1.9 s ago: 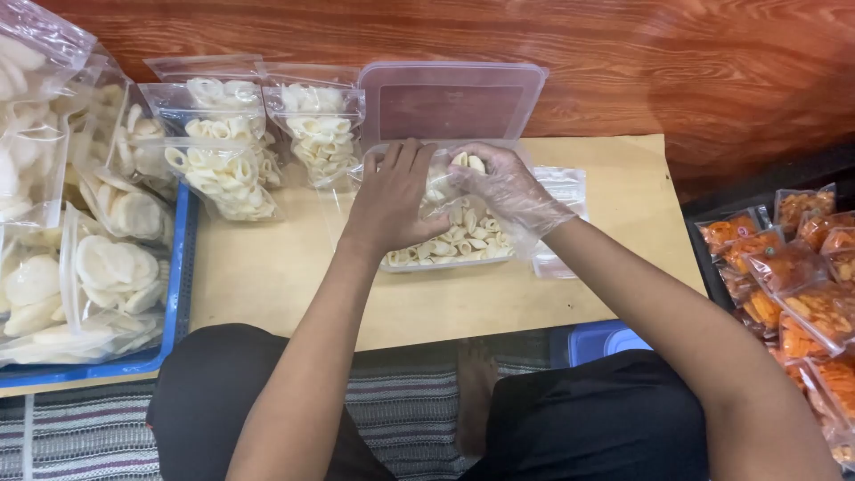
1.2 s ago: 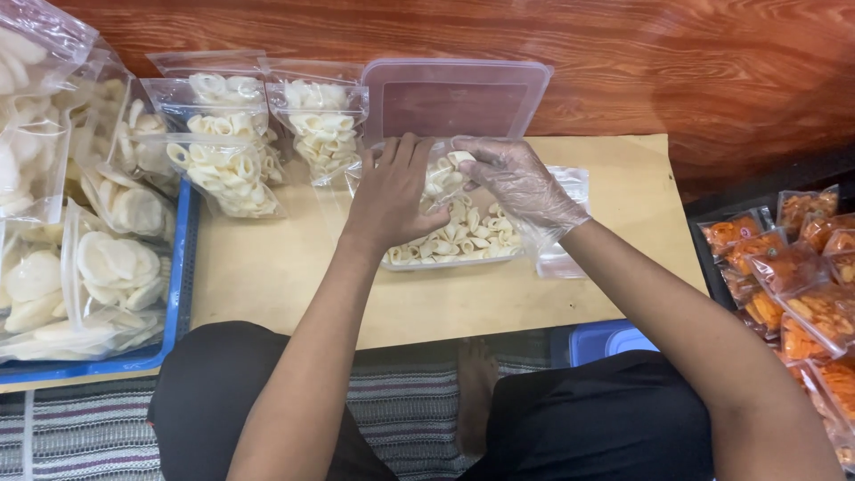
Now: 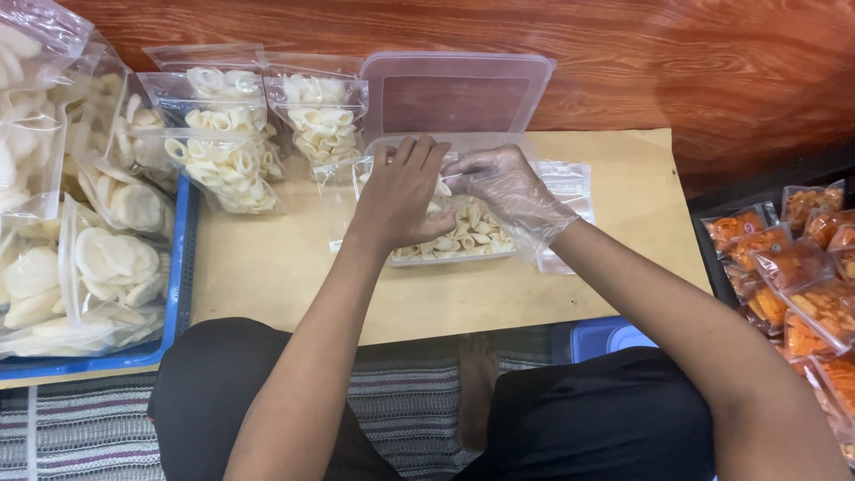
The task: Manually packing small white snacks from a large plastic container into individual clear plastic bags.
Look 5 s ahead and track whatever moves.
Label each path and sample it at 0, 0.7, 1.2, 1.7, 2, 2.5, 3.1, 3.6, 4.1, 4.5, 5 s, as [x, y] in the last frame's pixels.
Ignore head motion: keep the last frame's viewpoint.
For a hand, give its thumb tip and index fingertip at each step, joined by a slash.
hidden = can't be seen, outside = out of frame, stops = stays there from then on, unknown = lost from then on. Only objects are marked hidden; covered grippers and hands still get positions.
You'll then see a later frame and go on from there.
clear zip bag of white ring snacks: [436, 187] [436, 186] [437, 180] [436, 183] [436, 182] [437, 181] [437, 182] [433, 183] [438, 188] [436, 182] [444, 164]
left hand: [458, 217]/[445, 148] [459, 214]/[444, 146] [459, 205]/[437, 142] [461, 207]/[438, 143] [460, 209]/[436, 141] [458, 208]/[435, 141] [458, 203]/[434, 136] [458, 209]/[438, 139] [468, 225]/[455, 149] [464, 214]/[449, 141] [474, 205]/[458, 112]
right hand: [447, 192]/[445, 171] [453, 195]/[448, 176] [465, 198]/[457, 181] [463, 207]/[459, 202] [466, 210]/[463, 201] [459, 164]/[459, 144] [450, 175]/[448, 149] [451, 181]/[449, 163] [449, 199]/[447, 188] [450, 189]/[449, 169] [464, 152]/[461, 107]

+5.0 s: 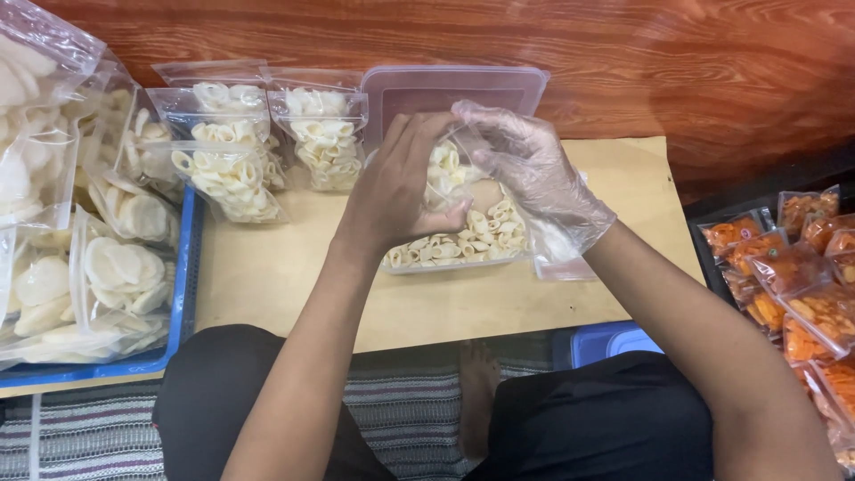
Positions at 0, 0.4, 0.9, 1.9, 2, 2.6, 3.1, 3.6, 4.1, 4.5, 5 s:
clear zip bag of white ring snacks: [445, 168] [457, 168] [458, 142] [450, 151] [453, 154] [448, 149] [449, 152] [444, 154] [438, 169] [435, 165] [436, 184]
left hand: [474, 208]/[458, 118] [467, 209]/[456, 133] [430, 171]/[430, 161] [416, 176]/[416, 179] [412, 179]/[416, 179] [414, 200]/[415, 177] [429, 205]/[424, 184] [426, 205]/[428, 178] [468, 209]/[455, 163] [452, 197]/[436, 162] [463, 218]/[453, 198]
right hand: [464, 157]/[462, 113] [466, 155]/[465, 136] [486, 135]/[486, 125] [466, 180]/[466, 167] [465, 181]/[463, 174] [472, 176]/[473, 166] [471, 179]/[471, 171] [465, 182]/[466, 171] [462, 194]/[460, 180] [518, 171]/[479, 138] [450, 225]/[445, 183]

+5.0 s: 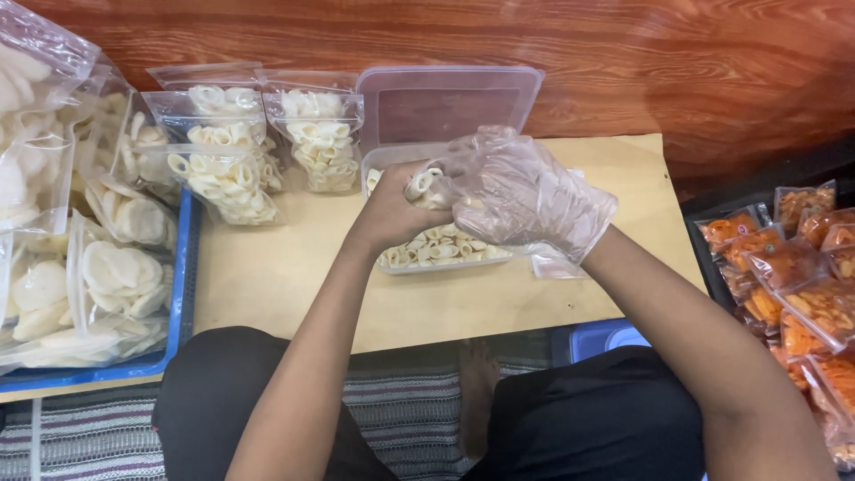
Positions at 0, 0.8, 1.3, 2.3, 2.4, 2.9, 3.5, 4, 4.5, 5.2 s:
clear zip bag of white ring snacks: [430, 184] [431, 184] [432, 187] [431, 186] [431, 187] [427, 185] [428, 185] [428, 177] [397, 204] [388, 173]
left hand: [458, 218]/[448, 198] [445, 220]/[447, 192] [449, 220]/[454, 188] [456, 219]/[457, 186] [452, 218]/[454, 184] [451, 213]/[447, 183] [450, 219]/[445, 194] [454, 210]/[452, 168] [428, 219]/[439, 159] [427, 193]/[379, 158]
right hand: [444, 226]/[439, 184] [471, 220]/[438, 172] [469, 212]/[445, 178] [454, 216]/[446, 175] [459, 229]/[456, 190] [465, 213]/[461, 188] [466, 214]/[458, 198] [455, 182]/[445, 156] [439, 189]/[438, 184] [437, 252]/[403, 187]

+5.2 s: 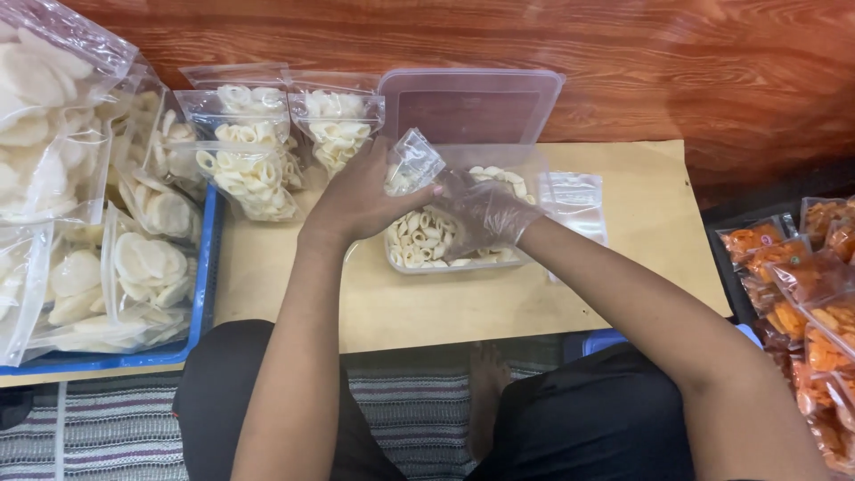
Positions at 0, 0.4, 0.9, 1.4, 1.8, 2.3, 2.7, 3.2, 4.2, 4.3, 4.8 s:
clear zip bag of white ring snacks: [407, 171] [415, 176] [425, 181] [429, 189] [433, 191] [434, 193] [435, 191] stops
handful of white ring snacks: hidden hidden hidden [485, 172] [473, 174] [468, 177] [460, 177] hidden hidden hidden hidden
left hand: [445, 191]/[399, 157] [456, 196]/[412, 157] [456, 212]/[419, 152] [463, 223]/[425, 156] [465, 225]/[429, 161] [465, 222]/[431, 159] [464, 219]/[431, 158] [467, 223]/[439, 155] [468, 221]/[444, 154] stops
right hand: [451, 252]/[420, 188] [433, 199]/[438, 191] [464, 220]/[458, 204] [481, 177]/[481, 161] [465, 189]/[467, 166] [478, 180]/[467, 157] [458, 185]/[448, 169] [456, 196]/[456, 178] [481, 184]/[462, 172] [476, 188]/[458, 177] [471, 191]/[453, 191]

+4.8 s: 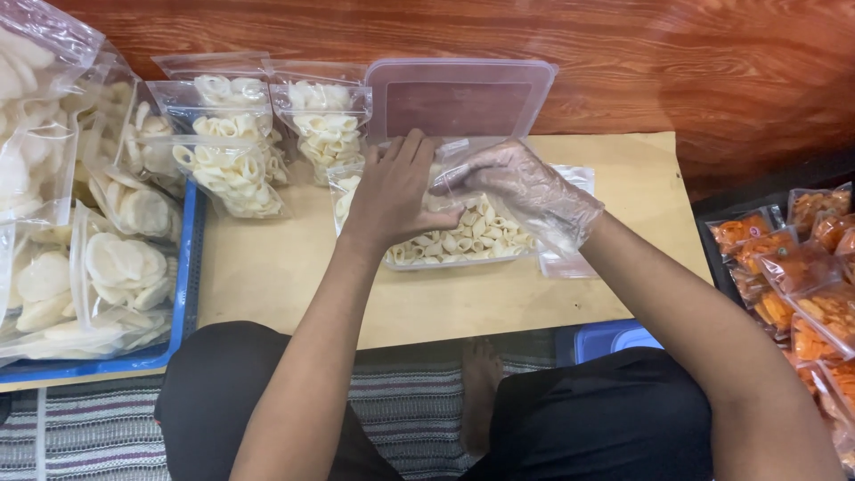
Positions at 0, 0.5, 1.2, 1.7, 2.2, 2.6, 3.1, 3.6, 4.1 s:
handful of white ring snacks: hidden hidden hidden hidden [500, 147] [478, 162] [464, 172] hidden hidden
left hand: [462, 216]/[438, 148] [461, 213]/[437, 144] [449, 203]/[430, 138] [450, 202]/[429, 140] [452, 204]/[430, 142] [454, 212]/[435, 147] stops
right hand: [465, 186]/[446, 185] [480, 155]/[474, 144] [472, 207]/[461, 185] [475, 231]/[453, 205] [486, 164]/[483, 145] [463, 183]/[463, 165] [462, 185]/[456, 162] [458, 181]/[451, 164] [455, 189]/[449, 170]

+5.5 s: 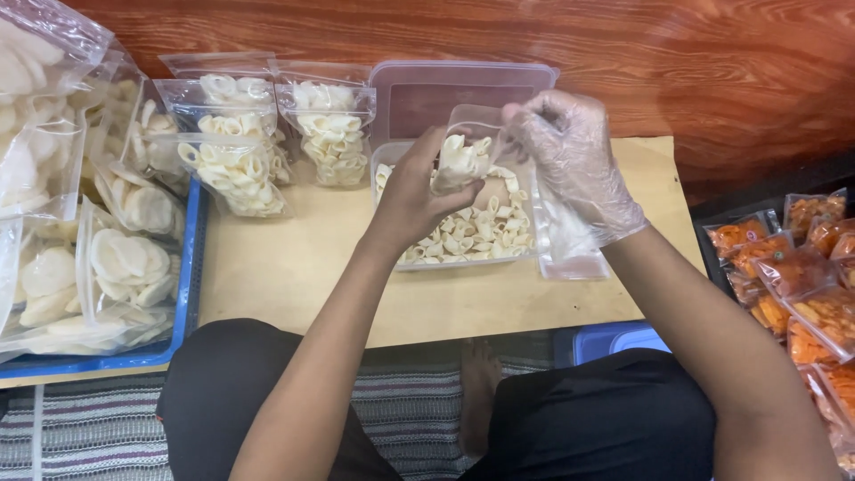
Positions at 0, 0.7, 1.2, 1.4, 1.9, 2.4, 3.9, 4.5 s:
clear zip bag of white ring snacks: [461, 158] [458, 171] [448, 148] [434, 132] [421, 132] [446, 155] [456, 166] [457, 166]
left hand: [483, 189]/[470, 136] [474, 208]/[476, 156] [455, 184]/[457, 131] [440, 167]/[428, 114] [419, 165]/[402, 110] [433, 190]/[443, 126] [437, 197]/[439, 142] [441, 197]/[444, 145]
right hand: [508, 118]/[511, 126] [478, 184]/[472, 150] [519, 123]/[485, 126] [555, 93]/[531, 90] [456, 239]/[435, 220] [455, 198]/[456, 199] [475, 154]/[475, 126] [478, 174]/[467, 159]

